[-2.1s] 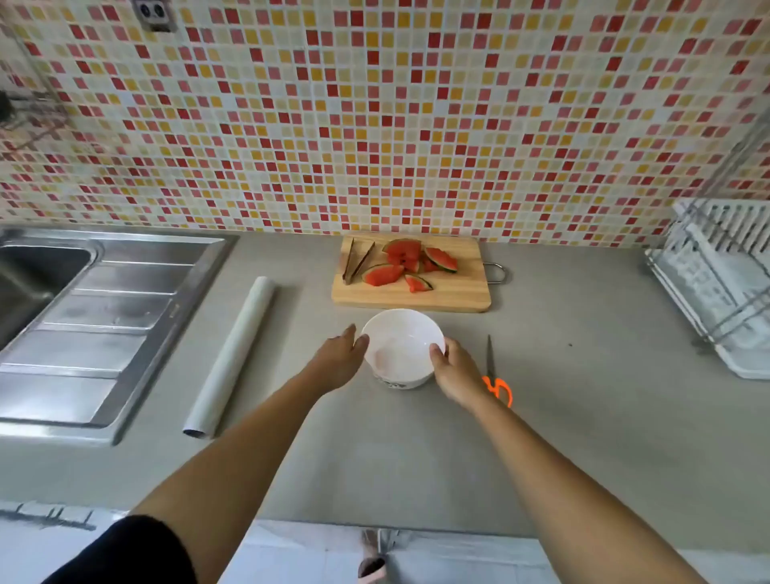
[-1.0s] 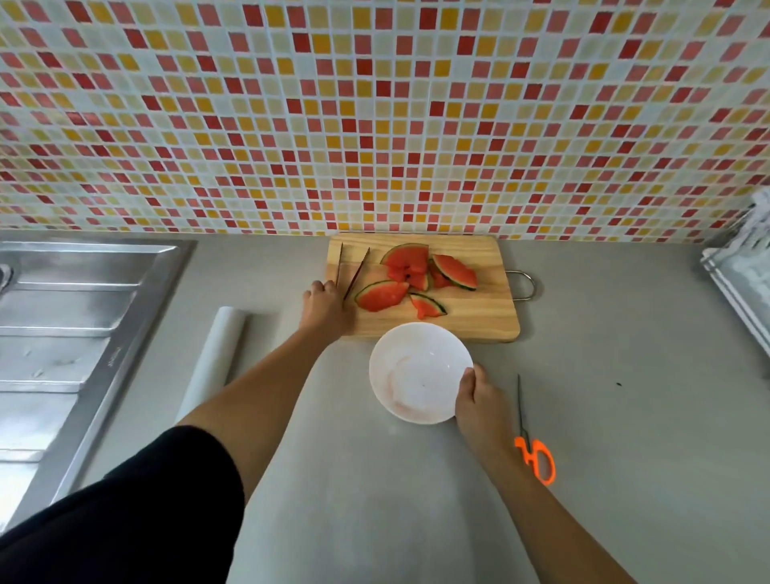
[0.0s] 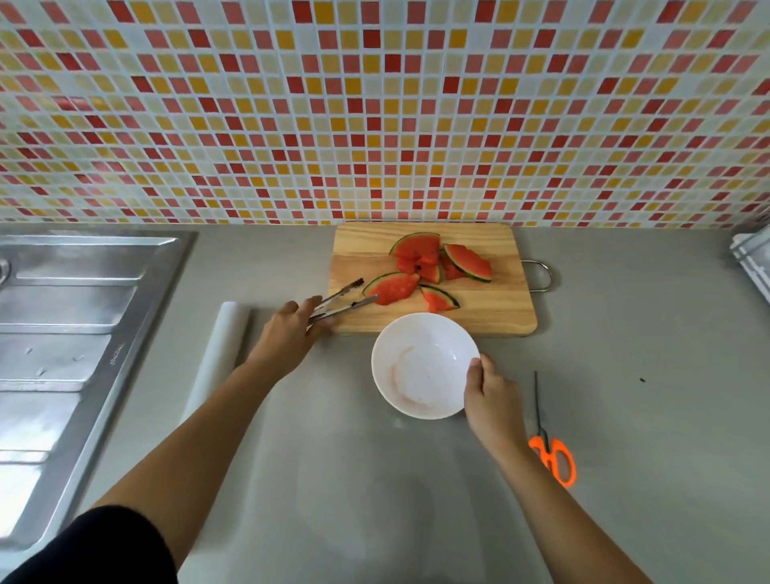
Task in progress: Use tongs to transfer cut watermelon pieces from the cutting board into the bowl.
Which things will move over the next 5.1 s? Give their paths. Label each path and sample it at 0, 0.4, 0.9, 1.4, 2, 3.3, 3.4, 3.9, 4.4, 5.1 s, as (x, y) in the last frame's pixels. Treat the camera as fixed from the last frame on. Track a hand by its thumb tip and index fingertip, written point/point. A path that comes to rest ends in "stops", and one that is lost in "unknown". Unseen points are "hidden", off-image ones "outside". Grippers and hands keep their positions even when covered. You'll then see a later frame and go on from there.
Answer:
metal tongs: (339, 302) (362, 301) (351, 296) (342, 291) (375, 329) (372, 266) (375, 273) (372, 366) (366, 289) (388, 265)
long watermelon slice: (391, 288) (391, 286) (380, 284) (383, 274) (421, 355) stops
wide watermelon wedge: (415, 247) (415, 247) (415, 247) (415, 247) (415, 247) (418, 241) (428, 253) (434, 383) (431, 352) (431, 352)
left hand: (327, 320)/(317, 299) (351, 310)/(348, 291) (327, 320)/(325, 296) (324, 311)/(319, 287) (362, 333)/(357, 307) (361, 274)/(366, 284) (355, 286)/(362, 296) (366, 360)/(353, 359) (360, 286)/(347, 302) (377, 270)/(371, 276)
right hand: (477, 361)/(469, 357) (476, 362)/(468, 359) (477, 362)/(469, 360) (476, 360)/(466, 360) (476, 359)/(465, 369) (474, 357)/(462, 356) (475, 357)/(462, 362) (477, 357)/(464, 370) (476, 358)/(468, 376) (474, 357)/(461, 367)

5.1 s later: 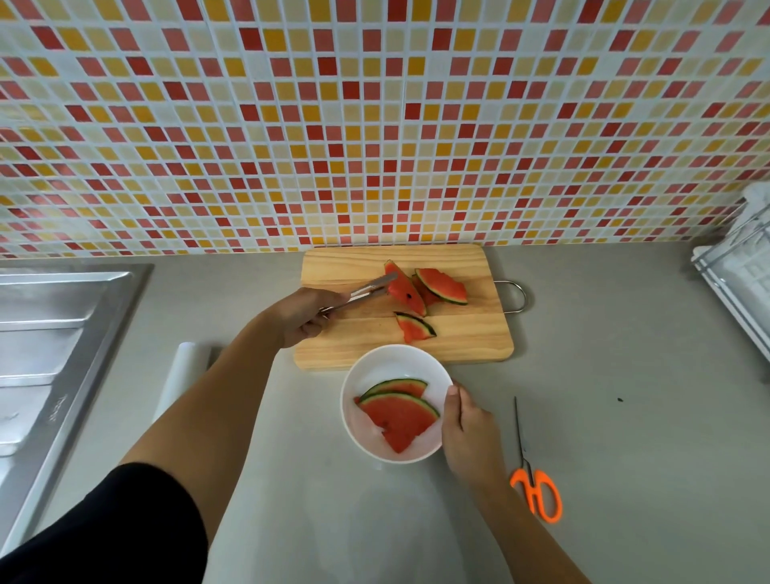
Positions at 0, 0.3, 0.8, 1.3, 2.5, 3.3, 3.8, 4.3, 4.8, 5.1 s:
metal tongs: (359, 294) (369, 298) (363, 296) (366, 401) (374, 310) (400, 293) (353, 311) (358, 336) (350, 323) (353, 322)
watermelon wedge with dark seed: (405, 290) (404, 295) (403, 284) (412, 420) stops
small watermelon piece: (414, 326) (414, 326) (414, 326) (414, 326) (409, 315) (404, 310) (397, 336) (394, 334) (380, 310) (382, 309)
left hand: (347, 300)/(341, 306) (361, 300)/(355, 311) (345, 302)/(351, 313) (359, 396)/(360, 400) (373, 316)/(380, 288) (388, 284)/(384, 281) (341, 312)/(345, 308) (351, 339)/(352, 318) (339, 334)/(335, 312) (340, 340)/(337, 317)
right hand: (451, 389)/(439, 401) (452, 389)/(440, 399) (451, 387)/(440, 404) (454, 388)/(444, 412) stops

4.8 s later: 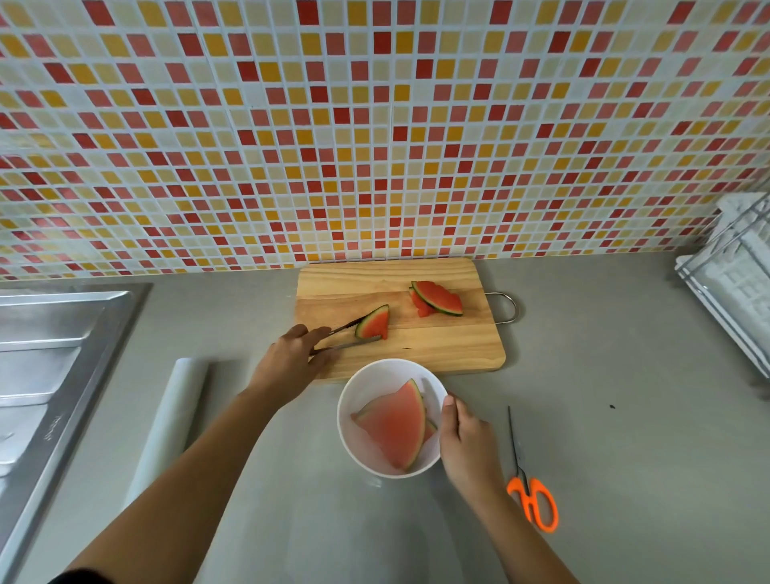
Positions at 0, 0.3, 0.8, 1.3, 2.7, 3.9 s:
metal tongs: (344, 336) (347, 335) (330, 343) (334, 411) (413, 307) (323, 437)
small watermelon piece: (374, 323) (376, 322) (358, 319) (375, 394) stops
large watermelon slice: (438, 297) (438, 297) (438, 297) (438, 297) (430, 302) (392, 422)
left hand: (333, 347)/(330, 325) (334, 353)/(331, 331) (321, 354)/(319, 341) (336, 412)/(335, 389) (380, 318)/(395, 300) (307, 440)/(308, 404)

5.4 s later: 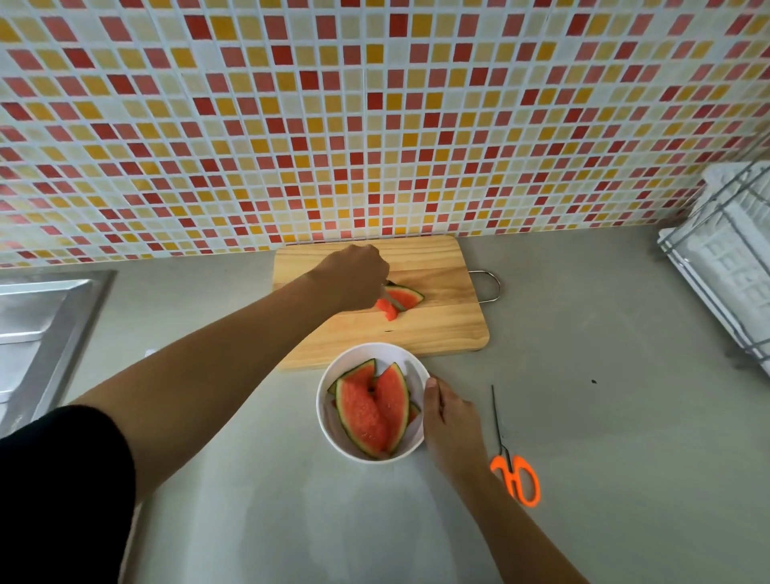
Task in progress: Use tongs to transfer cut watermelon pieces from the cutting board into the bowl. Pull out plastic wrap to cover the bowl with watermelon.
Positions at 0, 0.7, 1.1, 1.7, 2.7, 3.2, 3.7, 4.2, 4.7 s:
white bowl: (374, 402) (374, 402) (375, 403) (376, 403) (377, 404) (383, 460) stops
metal tongs: (389, 294) (354, 306) (342, 375) (298, 299) (306, 300) stops
roll of plastic wrap: (131, 426) (131, 426) (131, 426) (131, 426) (131, 426) (131, 426) (131, 426) outside outside
triangular watermelon piece: (401, 299) (393, 300) (395, 378) (399, 404) stops
left hand: (381, 284)/(371, 276) (348, 328)/(341, 303) (353, 376)/(369, 340) (292, 309)/(283, 307) (307, 371)/(322, 408) (319, 429)/(329, 463) (230, 459)/(245, 475) (92, 497)/(96, 515) (137, 493)/(154, 509)
right hand: (431, 382)/(426, 404) (431, 381)/(426, 408) (434, 381)/(428, 414) (434, 381)/(429, 413) (432, 384)/(421, 407) (443, 430)/(439, 467) (362, 458)/(364, 412) outside/(272, 543) outside/(259, 548)

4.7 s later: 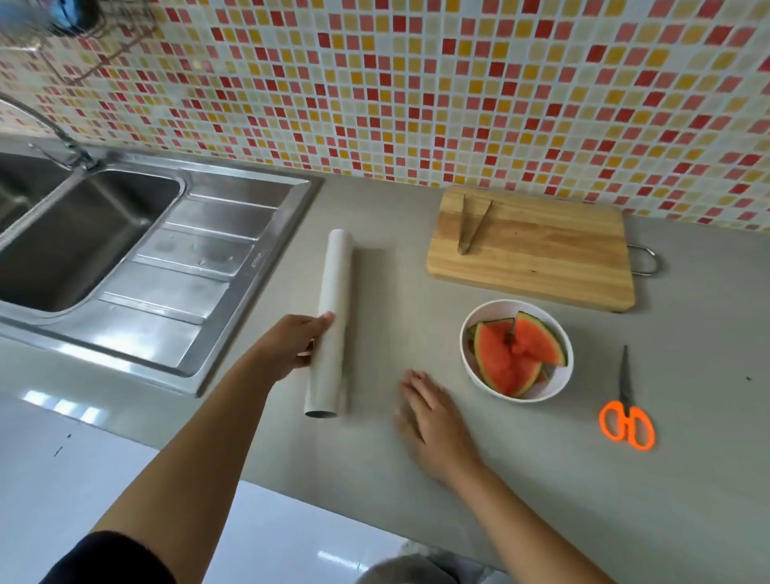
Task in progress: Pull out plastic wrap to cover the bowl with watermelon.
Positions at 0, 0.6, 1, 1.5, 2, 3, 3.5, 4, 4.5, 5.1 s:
roll of plastic wrap: (331, 323) (510, 236) (570, 231) (605, 252) (615, 275) (601, 231) (633, 280) (601, 313) (595, 326) (586, 335)
left hand: (335, 312)/(339, 329) (477, 257)/(487, 262) (515, 255)/(517, 256) (546, 261)/(533, 260) (543, 286)/(531, 276) (525, 243)/(517, 240) (528, 293)/(528, 291) (530, 318)/(530, 314) (525, 329)/(526, 324) (523, 340)/(525, 322)
right hand: (399, 406)/(398, 384) (497, 352)/(495, 349) (531, 354)/(530, 360) (577, 341)/(546, 336) (562, 334)/(544, 328) (577, 305)/(553, 312) (597, 284)/(561, 286) (589, 244)/(580, 243) (610, 262)/(603, 265) (607, 226)/(608, 221)

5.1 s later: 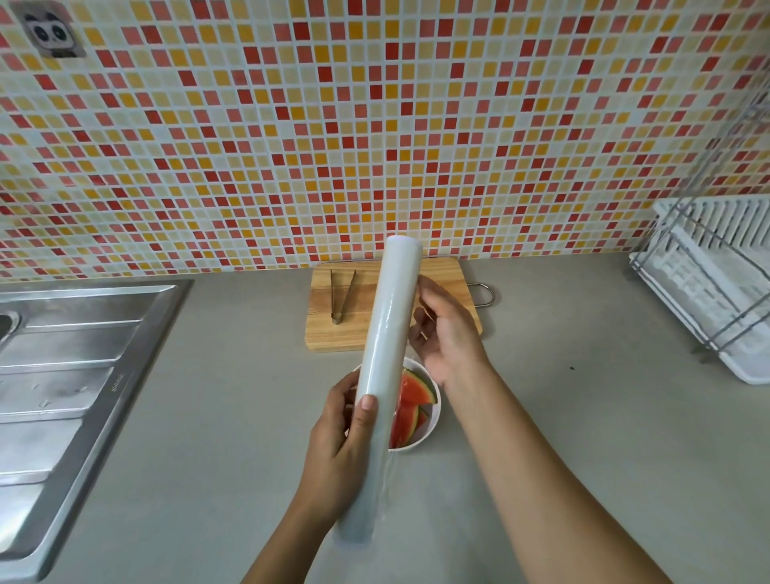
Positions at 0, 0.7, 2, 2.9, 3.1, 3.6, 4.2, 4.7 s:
roll of plastic wrap: (380, 385) (384, 371) (369, 390) (390, 412) stops
left hand: (368, 396)/(373, 378) (376, 383)/(376, 358) (387, 377)/(364, 387) (402, 399)/(371, 390) (402, 401)/(363, 386) (402, 406)/(372, 401) (393, 407)/(370, 400) (385, 410)/(393, 410)
right hand: (414, 284)/(413, 281) (441, 296)/(416, 293) (447, 339)/(437, 348) (457, 376)/(447, 385) (446, 378)/(437, 387) (446, 378)/(438, 388) (460, 414)/(443, 423) (416, 450)/(399, 462)

